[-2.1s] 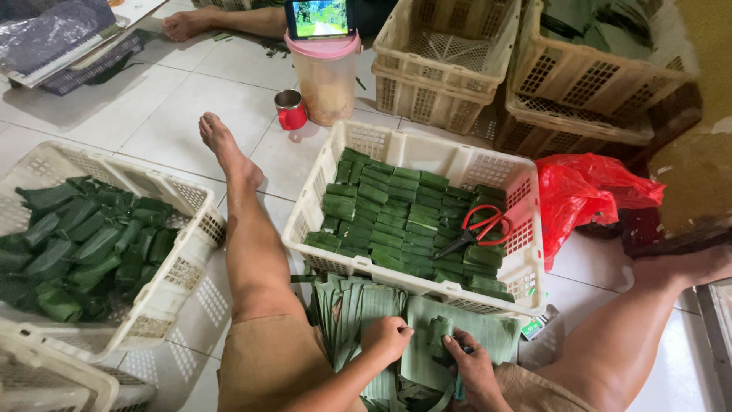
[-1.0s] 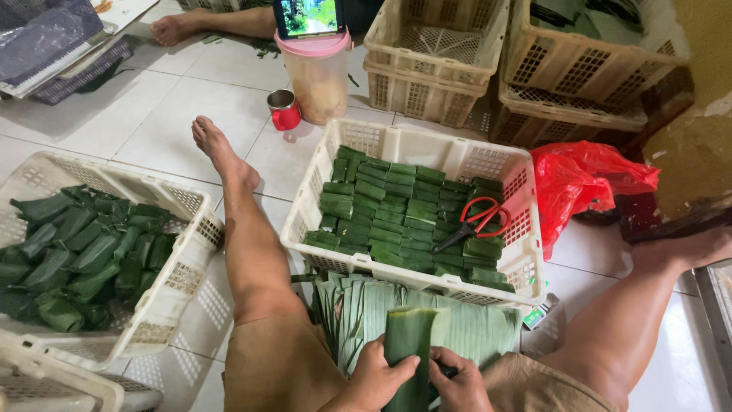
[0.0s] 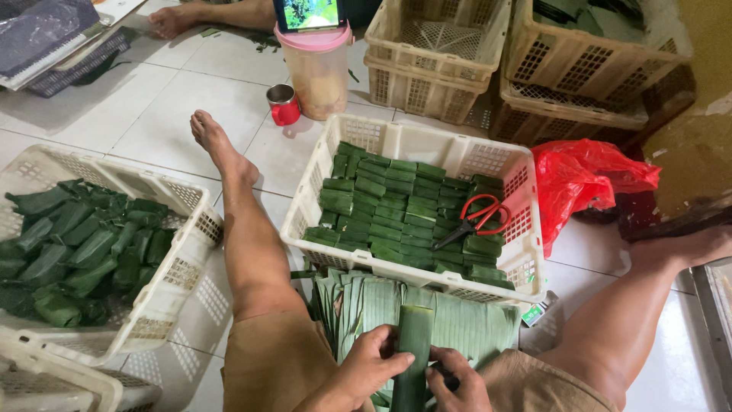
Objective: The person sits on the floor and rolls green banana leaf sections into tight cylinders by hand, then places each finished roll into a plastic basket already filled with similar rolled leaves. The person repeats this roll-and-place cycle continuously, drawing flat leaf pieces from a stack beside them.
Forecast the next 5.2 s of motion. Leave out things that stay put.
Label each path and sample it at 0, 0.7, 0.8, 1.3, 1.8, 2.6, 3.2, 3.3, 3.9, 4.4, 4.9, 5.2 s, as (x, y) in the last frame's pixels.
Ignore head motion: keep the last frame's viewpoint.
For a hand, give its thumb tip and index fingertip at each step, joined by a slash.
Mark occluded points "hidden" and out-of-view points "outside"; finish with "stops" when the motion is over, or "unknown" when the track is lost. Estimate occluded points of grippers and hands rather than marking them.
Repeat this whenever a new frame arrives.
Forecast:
small teal stapler: (447, 379) (438, 377) (440, 380) (448, 374) (455, 379) (435, 410) (430, 405) (426, 404) (448, 385) (466, 393) (467, 390) (455, 401)
wide banana leaf wrapper: (413, 355) (405, 378) (403, 383) (410, 382) (417, 393) (399, 388) (402, 406) (401, 411) (381, 407) (416, 351) (421, 394) (414, 407)
left hand: (410, 357)/(411, 340) (401, 348)/(405, 347) (400, 353)/(404, 352) (400, 344)/(406, 344) (419, 358)/(415, 354) (408, 345)/(416, 361) (421, 381)/(409, 378) (419, 385)/(407, 380) (409, 362)/(409, 372) (421, 367)/(425, 342) (423, 372)/(421, 368) (407, 378)/(414, 374)
right hand: (430, 368)/(430, 348) (417, 348)/(416, 352) (420, 351)/(418, 352) (421, 363)/(424, 355) (433, 367)/(434, 358) (441, 364)/(442, 349) outside/(422, 371) outside/(426, 383) (427, 388)/(431, 350) (444, 390)/(447, 363) (441, 378)/(445, 369) (432, 379)/(432, 375)

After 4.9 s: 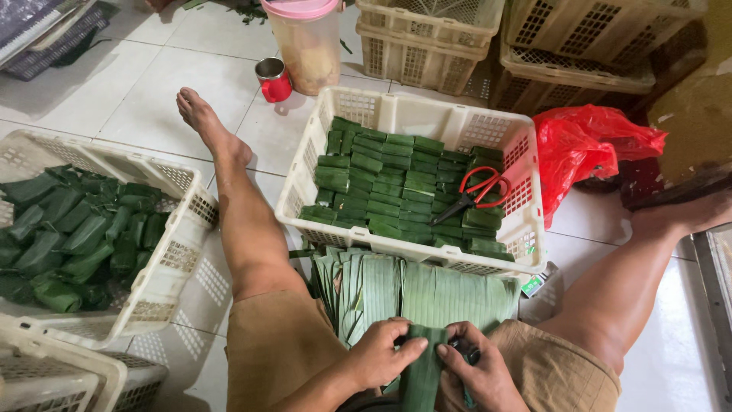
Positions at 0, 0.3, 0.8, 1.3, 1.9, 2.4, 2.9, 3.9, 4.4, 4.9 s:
small teal stapler: (467, 360) (455, 372) (437, 372) (448, 377) (456, 364) (423, 378) (415, 377) (435, 341) (441, 342) (449, 337)
wide banana leaf wrapper: (421, 366) (414, 379) (407, 388) (411, 383) (408, 368) (389, 381) (389, 387) (44, 212) stops
left hand: (422, 345)/(421, 341) (407, 352)/(414, 347) (404, 355)/(402, 346) (411, 350)/(410, 350) (405, 335)/(414, 341) (400, 348)/(401, 351) (407, 360)/(405, 357) (335, 275)/(340, 270) (378, 260)/(369, 263) (342, 276)/(346, 275)
right hand: (442, 350)/(445, 341) (432, 352)/(432, 347) (412, 365)/(418, 353) (426, 367)/(426, 357) (436, 345)/(437, 342) (408, 390)/(417, 341) (406, 389)/(417, 361) (424, 339)/(427, 314) (432, 338)/(434, 317) (432, 326)/(433, 316)

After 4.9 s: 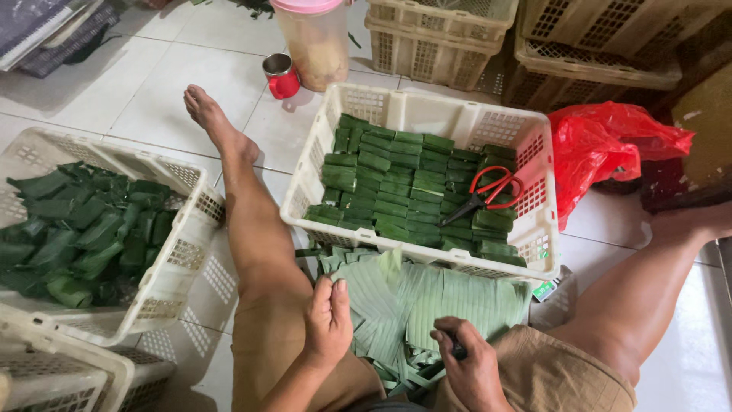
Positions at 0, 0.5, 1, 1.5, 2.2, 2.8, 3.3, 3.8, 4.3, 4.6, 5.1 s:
small teal stapler: (455, 347) (449, 335) (427, 347) (422, 303) (436, 237) (447, 187) (439, 310) (451, 363) (453, 382) (455, 395) (449, 371)
narrow banana leaf strip: (372, 307) (406, 333) (405, 335) (389, 301) (393, 272) (400, 283) (399, 306) (403, 340) (411, 331) (413, 340) (405, 346)
small banana leaf packet: hidden hidden hidden hidden (403, 146) (404, 158) (407, 306) (410, 328) (414, 351) (415, 357) (406, 348)
left hand: (345, 282)/(350, 282) (383, 295)/(390, 286) (392, 302)/(391, 309) (388, 288)/(390, 290) (385, 286)/(389, 285) (392, 292)/(386, 296) (389, 285)/(402, 288) (407, 319)/(414, 309) (410, 335)/(419, 336) (409, 334)/(413, 331) (414, 356)/(412, 346)
right hand: (438, 335)/(440, 324) (424, 328)/(429, 324) (414, 345)/(422, 308) (407, 297)/(407, 271) (392, 150)/(392, 134) (406, 156)/(411, 154) (416, 321)/(414, 292) (433, 363)/(426, 351) (425, 358)/(435, 337) (431, 378)/(433, 349) (424, 360)/(427, 338)

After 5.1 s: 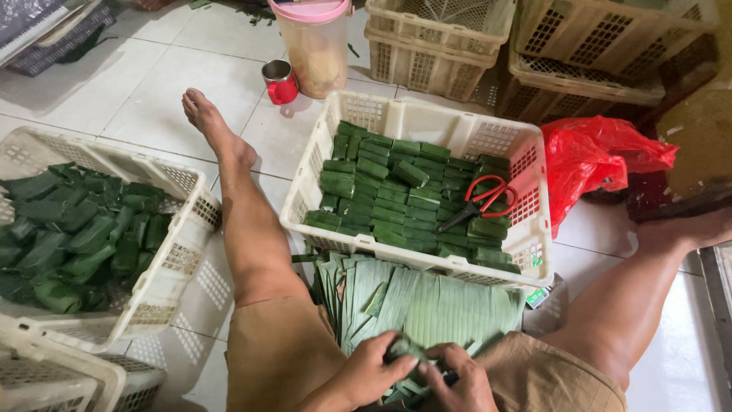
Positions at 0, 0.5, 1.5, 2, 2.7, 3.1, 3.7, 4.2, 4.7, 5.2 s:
small teal stapler: (448, 377) (481, 366) (501, 358) (490, 364) (463, 364) (466, 366) (448, 365) (457, 365) (464, 372) (460, 377)
narrow banana leaf strip: (406, 351) (451, 344) (477, 328) (479, 320) hidden hidden hidden hidden hidden hidden
small banana leaf packet: (406, 354) (451, 344) (477, 328) (479, 320) hidden hidden hidden hidden hidden hidden
wide banana leaf wrapper: (455, 309) (455, 309) (455, 309) (456, 320) (427, 343) (420, 349) (422, 329) (424, 344) (418, 355) (423, 362)
left hand: (415, 361)/(413, 351) (423, 322)/(424, 312) (441, 305)/(436, 294) (440, 299)/(437, 301) (431, 340)/(432, 317) (435, 354)/(437, 331) (440, 351)/(425, 303) (431, 346)/(426, 322) (424, 354)/(429, 322) (436, 368)/(435, 326)
right hand: (424, 365)/(427, 344) (456, 352)/(458, 336) (483, 334)/(484, 319) (491, 327)/(486, 316) (448, 347)/(447, 338) (448, 355)/(446, 344) (425, 364)/(438, 327) (438, 358)/(443, 340) (441, 342)/(439, 345) (448, 339)/(440, 340)

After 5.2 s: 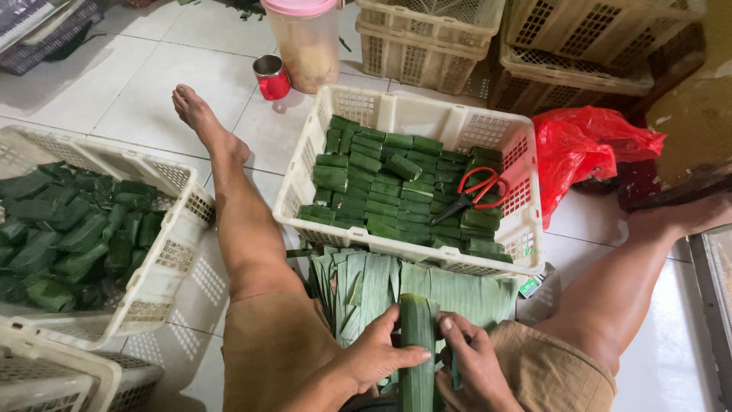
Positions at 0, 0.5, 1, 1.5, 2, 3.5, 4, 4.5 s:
small teal stapler: (453, 364) (445, 337) (450, 366) (466, 360) (459, 354) (433, 376) (457, 354) (461, 365)
wide banana leaf wrapper: (417, 351) (413, 356) (412, 371) (421, 368) (420, 374) (406, 390) (390, 381) (419, 316)
left hand: (427, 354)/(427, 314) (409, 326)/(415, 325) (413, 341)/(411, 334) (414, 329)/(418, 333) (426, 345)/(418, 343) (423, 363)/(417, 361) (408, 335)/(418, 349) (422, 336)/(418, 298)
right hand: (440, 327)/(433, 329) (424, 331)/(424, 333) (425, 351)/(427, 337) (437, 347)/(435, 340) (437, 345)/(441, 337) (427, 395)/(437, 364) (440, 358)/(435, 325) (439, 364)/(445, 336)

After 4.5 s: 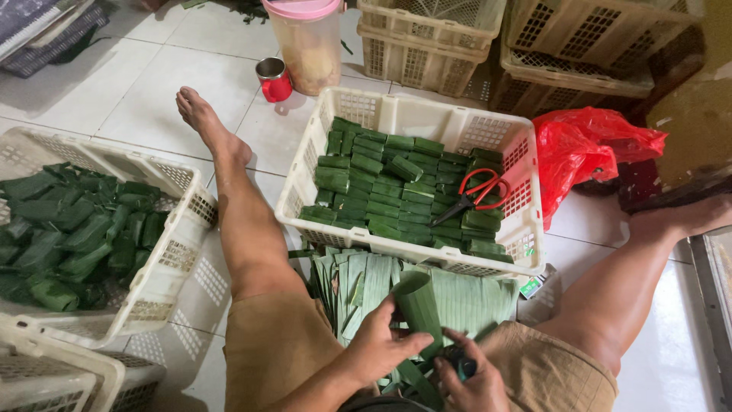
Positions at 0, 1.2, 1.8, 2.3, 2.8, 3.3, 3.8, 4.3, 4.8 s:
small teal stapler: (462, 364) (446, 395) (456, 388) (457, 397) (456, 381) (439, 394) (426, 379) (417, 375) (454, 329)
wide banana leaf wrapper: (420, 315) (412, 392) (416, 389) (417, 396) (417, 393) (401, 368) (398, 376) (395, 382) (393, 339)
left hand: (423, 335)/(419, 297) (408, 374)/(415, 366) (404, 364)/(412, 361) (421, 370)/(417, 364) (422, 355)/(422, 361) (409, 330)/(414, 340) (415, 352)/(410, 349) (413, 353)/(408, 353) (386, 305)/(408, 319)
right hand: (440, 363)/(446, 336) (427, 383)/(432, 359) (433, 384)/(428, 372) (436, 385)/(435, 373) (434, 366)/(435, 364) (441, 358)/(429, 348) (410, 392)/(420, 344) (410, 384)/(423, 366) (442, 335)/(455, 301)

